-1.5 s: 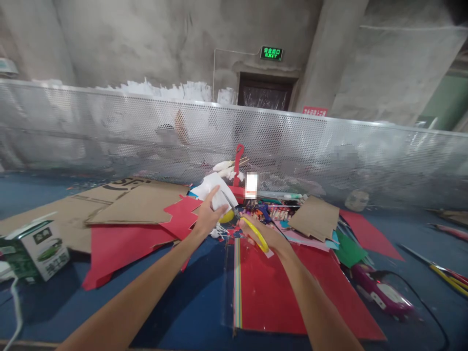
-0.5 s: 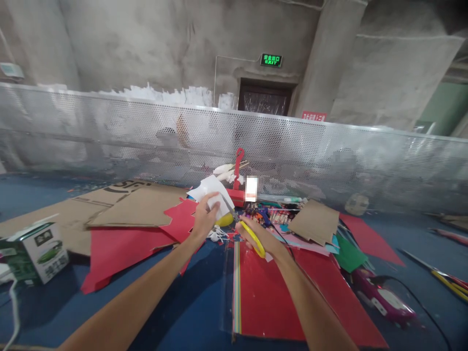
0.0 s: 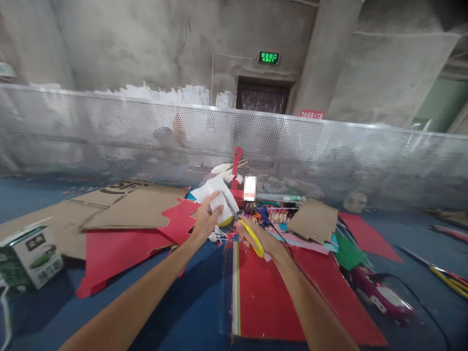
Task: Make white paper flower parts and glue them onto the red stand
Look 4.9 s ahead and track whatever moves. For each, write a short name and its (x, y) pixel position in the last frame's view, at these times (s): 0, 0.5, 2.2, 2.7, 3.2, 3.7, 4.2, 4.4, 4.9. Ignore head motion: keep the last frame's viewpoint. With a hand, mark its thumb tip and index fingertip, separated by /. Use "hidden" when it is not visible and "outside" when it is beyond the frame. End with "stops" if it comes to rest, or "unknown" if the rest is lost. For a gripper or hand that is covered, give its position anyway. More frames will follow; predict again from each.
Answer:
yellow-handled scissors: (240, 227) (239, 225) (238, 230) (239, 229) (240, 228) (246, 226) (261, 221) (263, 233) (272, 254)
white paper sheet: (217, 197) (215, 197) (216, 203) (216, 205) (218, 206) (221, 209) (216, 207) (202, 210) (175, 218)
left hand: (222, 205)/(219, 192) (222, 204)/(219, 191) (227, 209)/(226, 192) (228, 210)/(226, 193) (231, 211)/(230, 195) (235, 215)/(234, 199) (223, 210)/(225, 200) unknown

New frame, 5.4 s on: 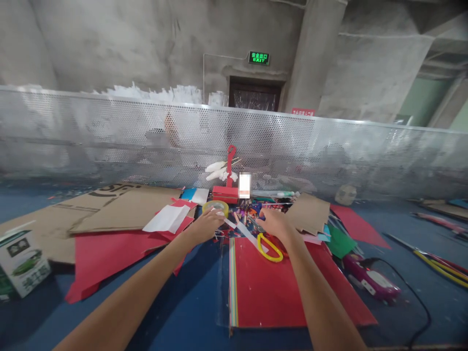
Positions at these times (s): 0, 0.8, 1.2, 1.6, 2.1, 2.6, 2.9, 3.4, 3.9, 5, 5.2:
left hand: (212, 227)/(227, 224) (230, 213)/(228, 210) (231, 213)/(231, 217) (232, 217)/(229, 219) (230, 215)/(228, 220) (229, 215)/(225, 218) (229, 217)/(227, 219) stops
right hand: (258, 219)/(261, 218) (230, 216)/(230, 213) (230, 215)/(232, 212) (232, 213)/(235, 207) (232, 213)/(236, 208) (231, 213)/(235, 216) (228, 216)/(228, 220) (232, 216)/(232, 218) (230, 217)/(228, 219) (231, 218)/(232, 219) (231, 218)/(231, 221)

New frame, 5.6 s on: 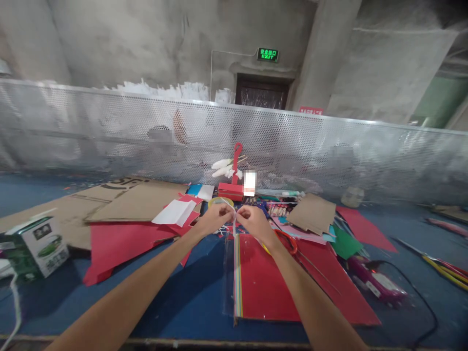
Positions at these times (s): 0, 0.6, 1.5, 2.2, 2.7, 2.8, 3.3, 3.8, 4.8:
white paper strip: (235, 215) (235, 216) (235, 218) (233, 212) (233, 214) (233, 213) (233, 209) (227, 204) (220, 204)
left hand: (234, 213)/(234, 217) (235, 214)/(235, 215) (236, 212)/(236, 214) (237, 212)/(233, 212) (238, 216)/(233, 217) (237, 214)/(233, 217) (230, 213)/(228, 214) (218, 205)/(218, 206) (226, 202)/(223, 201)
right hand: (236, 215)/(236, 219) (237, 212)/(237, 216) (238, 212)/(237, 215) (238, 212)/(238, 216) (233, 213)/(237, 219) (233, 213)/(239, 219) (241, 215)/(241, 216) (249, 210)/(249, 211) (248, 226)/(246, 222)

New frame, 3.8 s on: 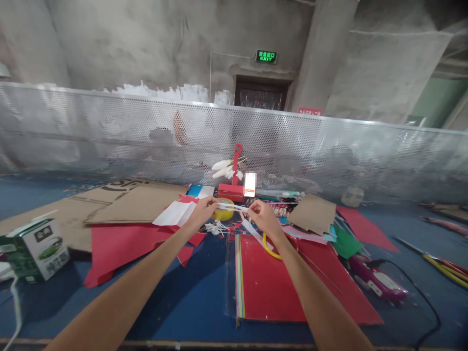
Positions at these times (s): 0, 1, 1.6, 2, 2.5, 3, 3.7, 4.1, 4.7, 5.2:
white paper strip: (228, 205) (222, 205) (229, 209) (230, 209) (231, 220) (234, 220) (238, 221) (239, 215) (239, 211) (232, 213)
white paper strip: hidden (245, 220) (260, 248) stops
left hand: (219, 205)/(219, 206) (227, 203)/(224, 201) (232, 206)/(229, 205) (232, 207)/(228, 203) (236, 223)/(237, 218) unknown
right hand: (250, 211)/(251, 212) (250, 227)/(247, 223) (237, 218)/(237, 211) (238, 211)/(238, 211) (236, 221)/(235, 218) (233, 229)/(232, 219) (238, 220)/(234, 222) (240, 213)/(239, 214) (240, 212)/(240, 211) (236, 213)/(236, 202)

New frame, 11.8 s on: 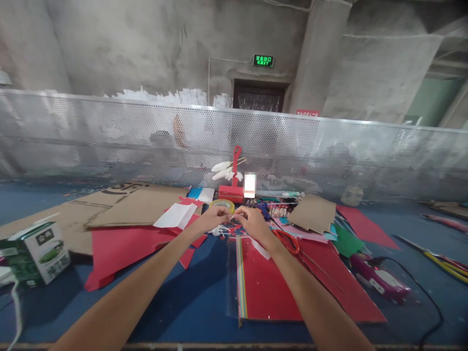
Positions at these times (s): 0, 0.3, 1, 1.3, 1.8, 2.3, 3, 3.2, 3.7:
right hand: (235, 215)/(233, 218) (235, 212)/(236, 224) (235, 213)/(238, 220) (236, 210)/(241, 226) (231, 217)/(232, 218) (236, 213)/(235, 218) (234, 214)/(235, 217) (236, 212)/(236, 217) (238, 209)/(241, 223)

